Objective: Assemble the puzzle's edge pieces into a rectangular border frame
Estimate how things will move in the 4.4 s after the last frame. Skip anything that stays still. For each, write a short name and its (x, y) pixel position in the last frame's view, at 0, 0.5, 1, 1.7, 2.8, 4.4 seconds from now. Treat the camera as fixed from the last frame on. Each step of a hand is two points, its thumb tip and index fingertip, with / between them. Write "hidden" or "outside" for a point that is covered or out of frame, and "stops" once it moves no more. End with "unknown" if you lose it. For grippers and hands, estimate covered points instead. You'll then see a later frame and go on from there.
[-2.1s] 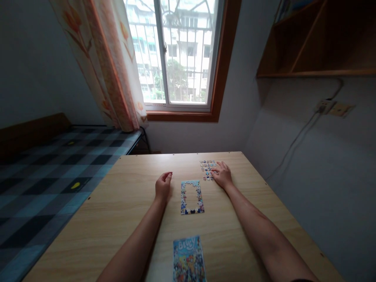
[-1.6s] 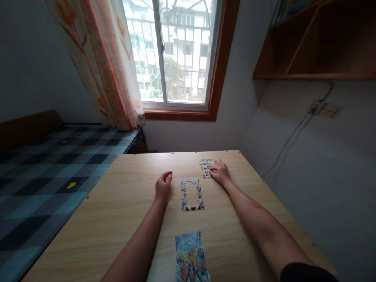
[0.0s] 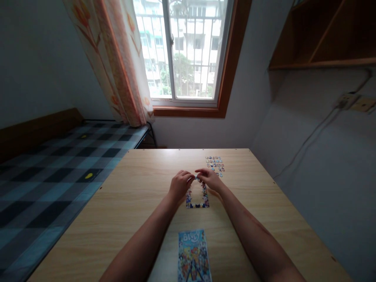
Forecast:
left hand: (194, 178)/(195, 178) (192, 177)/(193, 178) (193, 179)/(194, 180) (193, 179)/(194, 179) (190, 174)/(192, 174) (180, 168)/(181, 167)
right hand: (198, 175)/(195, 172) (203, 175)/(201, 176) (201, 178)/(199, 178) (201, 178)/(198, 179) (211, 169)/(209, 168) unknown

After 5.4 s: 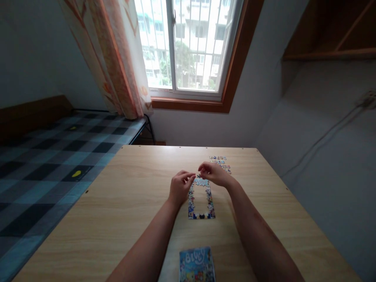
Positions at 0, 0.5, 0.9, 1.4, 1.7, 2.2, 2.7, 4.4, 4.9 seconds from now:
small blue patterned puzzle piece: (198, 174) (193, 173) (193, 174) (196, 183) stops
left hand: (195, 176)/(196, 176) (192, 174)/(193, 177) (193, 175)/(193, 177) (188, 176)/(185, 170) (190, 180)/(185, 170) (190, 179)/(185, 171) (195, 181)/(187, 171) (172, 174)/(175, 171) (172, 174)/(175, 171)
right hand: (200, 176)/(199, 173) (199, 174)/(197, 176) (194, 176)/(192, 176) (198, 183)/(195, 184) (197, 184)/(195, 186) (196, 184)/(195, 185) (246, 158)/(244, 158) (232, 158)/(231, 155) (240, 160)/(239, 158)

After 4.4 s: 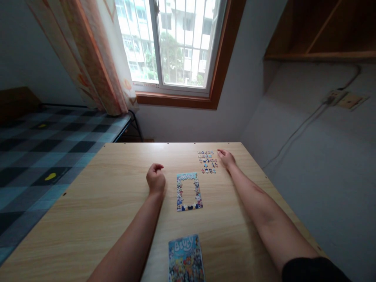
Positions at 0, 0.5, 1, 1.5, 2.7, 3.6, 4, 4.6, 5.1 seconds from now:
small multicolored puzzle piece: (214, 171) (214, 171) (214, 171) (214, 171) (214, 171) (185, 174) (184, 176) (184, 182) (183, 183)
left hand: (160, 171)/(163, 168) (159, 171)/(162, 168) (161, 171)/(163, 168) (161, 170)/(163, 168) (162, 170)/(164, 169) (181, 172)/(182, 174) (181, 173)/(182, 177) (179, 174)/(176, 169) (179, 175)/(177, 170)
right hand: (219, 153)/(218, 151) (226, 154)/(225, 153) (219, 159)/(218, 158) (219, 173)/(213, 169) (219, 181)/(221, 178) (186, 174)/(185, 174) (185, 178)/(183, 179) (185, 182)/(184, 185) (185, 183)/(183, 186)

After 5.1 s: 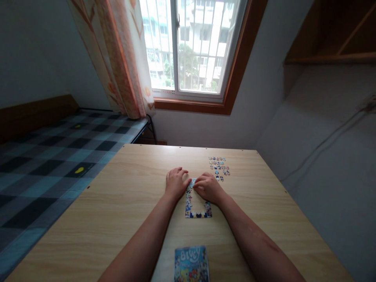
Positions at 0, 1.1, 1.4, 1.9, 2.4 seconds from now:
left hand: (190, 179)/(188, 173) (194, 182)/(190, 172) (196, 182)/(192, 172) (187, 170)/(187, 170) (185, 171)/(186, 170)
right hand: (195, 187)/(193, 190) (210, 172)/(208, 172) (208, 173)/(208, 176) (208, 176)/(208, 180) (225, 183)/(221, 178)

